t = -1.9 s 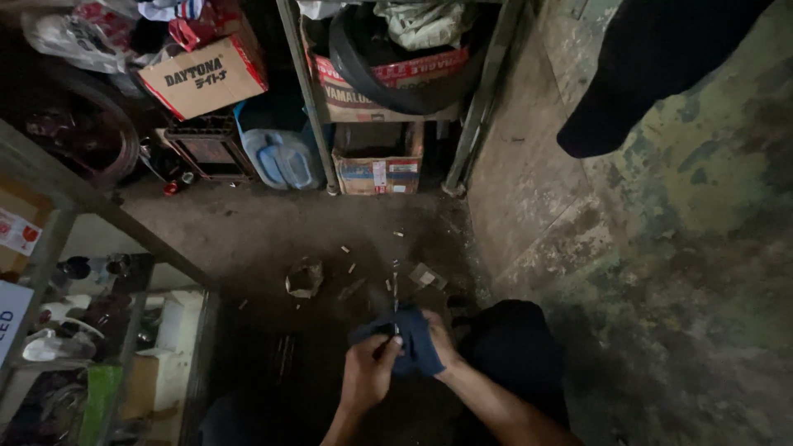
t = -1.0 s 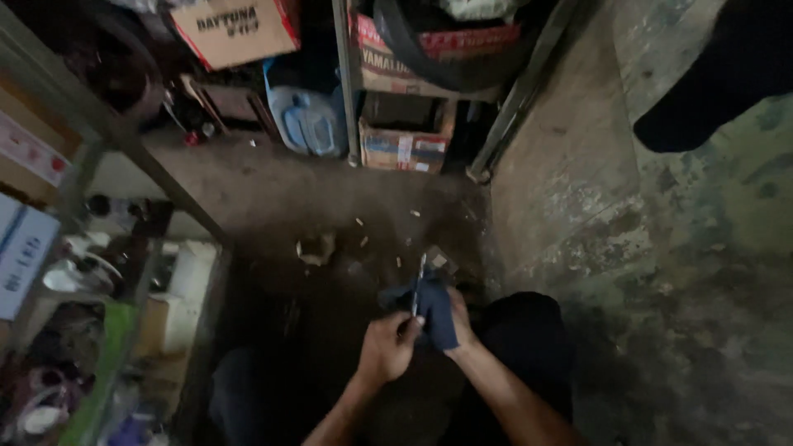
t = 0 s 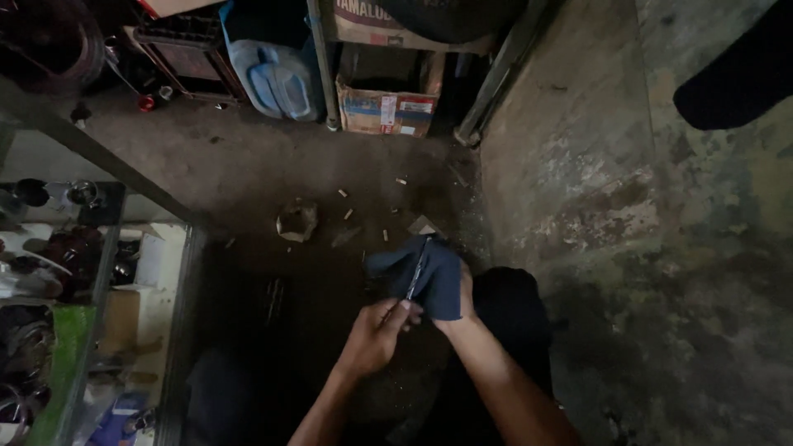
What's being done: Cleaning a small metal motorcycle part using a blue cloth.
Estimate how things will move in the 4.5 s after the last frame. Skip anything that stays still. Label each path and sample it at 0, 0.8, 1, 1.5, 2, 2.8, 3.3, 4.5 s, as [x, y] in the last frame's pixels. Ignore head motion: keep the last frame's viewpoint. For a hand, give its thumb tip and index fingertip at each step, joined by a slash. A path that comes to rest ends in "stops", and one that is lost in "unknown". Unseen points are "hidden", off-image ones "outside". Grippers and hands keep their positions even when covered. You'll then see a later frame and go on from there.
blue cloth: [430, 275] [451, 273] [450, 272] [453, 280] [445, 289] [430, 285] [408, 328] [405, 338]
thin metal rod like a drill bit: [416, 274] [423, 271] [417, 265] [408, 256] [398, 268] [367, 279] [361, 294] [372, 305]
left hand: [407, 301]/[418, 317] [406, 291]/[405, 287] [395, 282]/[399, 277] [373, 267]/[381, 274] [361, 263]/[373, 274] [323, 279]/[331, 281] [336, 275]/[334, 265] [360, 278]/[365, 273]
right hand: [431, 250]/[411, 258] [435, 261]/[433, 257] [468, 251]/[452, 247] [447, 259]/[435, 251] [457, 259]/[424, 243] [432, 260]/[416, 257] [401, 308]/[396, 313] [394, 315]/[388, 310]

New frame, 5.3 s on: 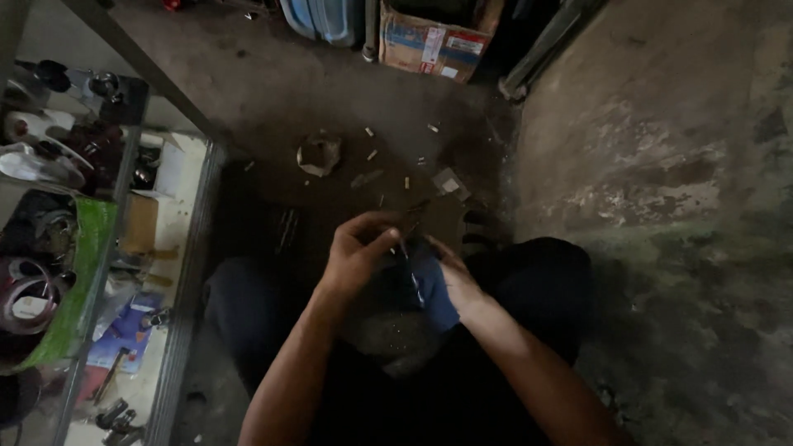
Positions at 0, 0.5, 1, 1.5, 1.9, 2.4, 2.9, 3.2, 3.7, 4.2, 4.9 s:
blue cloth: [425, 284] [429, 281] [443, 249] [437, 247] [438, 247] [426, 251] [424, 263] [420, 285] [421, 285] [416, 275] [419, 266]
thin metal rod like a drill bit: [409, 270] [411, 278] [434, 228] [433, 224] [433, 220] [420, 218] [421, 210] [395, 232] [379, 234] [390, 233] [391, 232]
left hand: [397, 233]/[397, 222] [406, 234]/[399, 217] [415, 253]/[410, 240] [421, 261]/[408, 246] [416, 254]/[422, 261] [402, 245]/[413, 258] [389, 232]/[389, 247] [392, 236]/[392, 234] [382, 233]/[381, 226] [398, 240]/[396, 231] [391, 234]/[375, 208]
right hand: [424, 253]/[416, 243] [426, 248]/[417, 233] [456, 222]/[447, 211] [442, 223]/[442, 216] [445, 218]/[442, 210] [432, 226]/[437, 209] [425, 238]/[425, 211] [409, 267]/[414, 255] [410, 265]/[414, 257] [415, 259]/[421, 256] [420, 248]/[424, 247]

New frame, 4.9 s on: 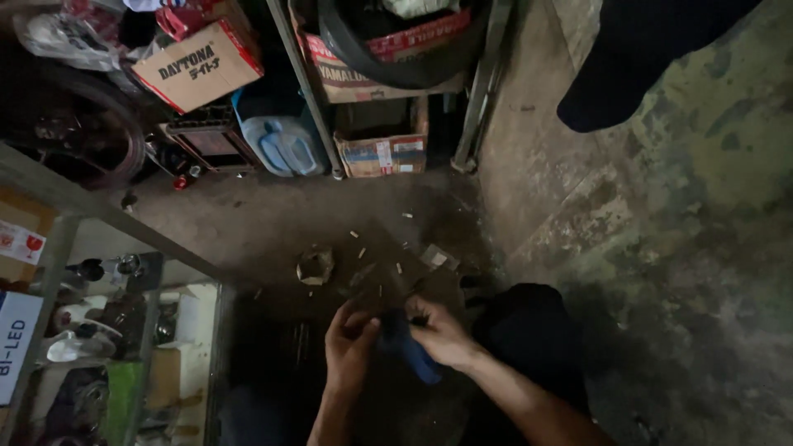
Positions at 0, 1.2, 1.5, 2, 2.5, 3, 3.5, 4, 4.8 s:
blue cloth: [406, 342] [415, 322] [413, 321] [433, 286] [404, 361] [398, 342] [393, 342] [385, 339] [409, 329]
thin metal rod like a drill bit: [375, 317] [400, 321] [388, 324] [383, 312] [369, 335] [369, 331] [364, 327] [359, 324] [373, 305]
left hand: [375, 319]/[357, 300] [386, 338]/[380, 328] [381, 331]/[383, 315] [370, 330]/[370, 314] [372, 330]/[362, 316] [366, 309]/[358, 309] [370, 315]/[360, 322] [348, 307]/[344, 316] [358, 289]/[362, 287]
right hand: [403, 324]/[406, 323] [424, 294]/[416, 305] [422, 297]/[412, 305] [456, 281]/[443, 270] [411, 333]/[400, 326] [399, 322]/[395, 329] [392, 329]/[387, 326] [394, 328]/[392, 316] [418, 317]/[411, 317]

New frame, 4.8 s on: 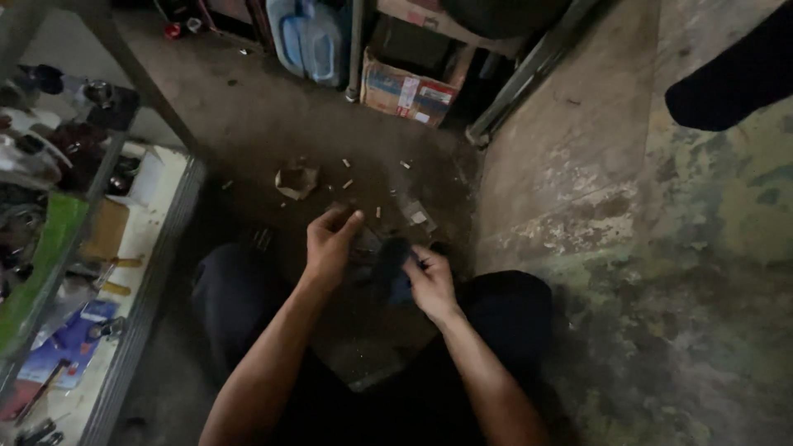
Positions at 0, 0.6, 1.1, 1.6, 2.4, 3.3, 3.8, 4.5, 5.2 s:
blue cloth: [392, 269] [430, 275] [462, 273] [456, 273] [443, 273] [429, 273] [387, 257] [345, 257] [352, 254]
thin metal rod like a drill bit: [368, 234] [433, 213] [441, 216] [460, 253] [451, 241] [437, 243] [390, 246] [353, 254] [355, 258]
left hand: [360, 213]/[361, 212] [437, 240]/[432, 229] [442, 237]/[448, 233] [442, 274]/[434, 270] [431, 282]/[429, 268] [424, 279]/[413, 277] [381, 281]/[375, 274] [350, 295]/[351, 293] [351, 291]/[356, 298]
right hand: [405, 260]/[398, 258] [449, 260]/[442, 256] [502, 265]/[495, 255] [463, 265]/[459, 255] [449, 262]/[438, 256] [438, 260]/[430, 249] [400, 259]/[396, 257] [371, 239]/[360, 235] [368, 234]/[355, 230]

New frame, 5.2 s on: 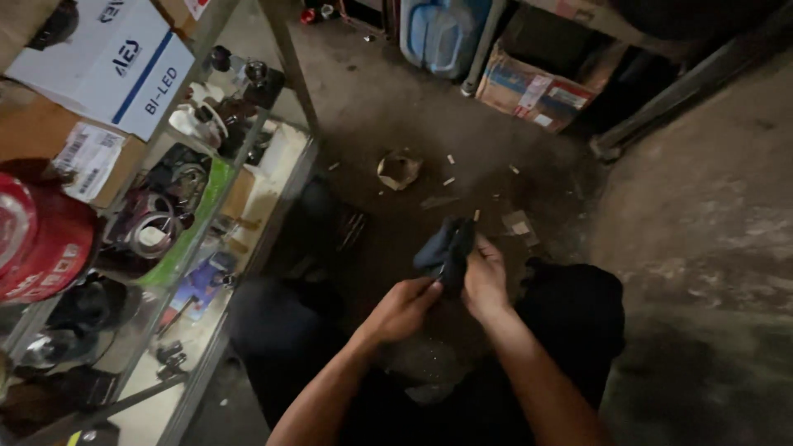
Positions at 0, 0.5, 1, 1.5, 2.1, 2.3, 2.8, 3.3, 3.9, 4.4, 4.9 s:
blue cloth: [446, 253] [459, 262] [475, 273] [469, 286] [449, 315] [459, 303] [445, 309] [440, 309] [456, 308] [461, 295] [440, 308]
thin metal rod like a drill bit: [449, 258] [454, 262] [465, 269] [454, 267] [437, 263] [439, 266] [441, 258] [440, 254] [457, 254] [459, 273] [448, 254]
left hand: [439, 288]/[440, 297] [445, 293]/[438, 279] [445, 281]/[441, 271] [429, 253]/[432, 249] [433, 248]/[444, 238] [436, 254]/[441, 244] [442, 256]/[443, 251] [442, 255]/[431, 243] [455, 274]/[447, 259] [454, 268]/[452, 258] [449, 270]/[456, 263]
right hand: [467, 237]/[454, 230] [478, 252]/[470, 249] [506, 257]/[494, 247] [499, 283]/[488, 271] [464, 310]/[459, 291] [475, 301]/[469, 290] [456, 308]/[446, 293] [454, 313]/[443, 297] [465, 305]/[457, 292] [462, 305]/[460, 292] [454, 294]/[453, 281]

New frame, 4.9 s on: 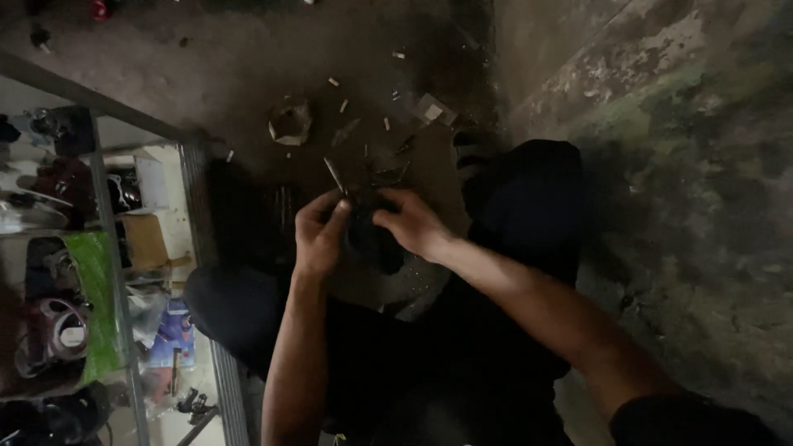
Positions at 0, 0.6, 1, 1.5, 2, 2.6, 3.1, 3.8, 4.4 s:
blue cloth: [373, 235] [372, 244] [364, 236] [373, 242] [377, 247] [388, 212] [389, 206] [372, 219] [360, 224]
thin metal rod like a drill bit: [339, 186] [348, 195] [339, 203] [349, 203] [357, 208] [374, 184] [363, 192] [343, 216] [324, 206]
left hand: [348, 201]/[354, 188] [349, 200]/[352, 189] [339, 196]/[337, 181] [349, 200]/[349, 183] [350, 200]/[355, 188] [375, 214]/[370, 201] [342, 202]/[341, 197] [330, 201]/[333, 207] [316, 199]/[324, 196]
right hand: [374, 216]/[372, 202] [374, 225]/[364, 211] [371, 227]/[365, 205] [379, 216]/[369, 200] [382, 217]/[371, 198] [390, 190]/[381, 170] [399, 185]/[393, 157] [379, 212]/[369, 202] [368, 213]/[361, 211]

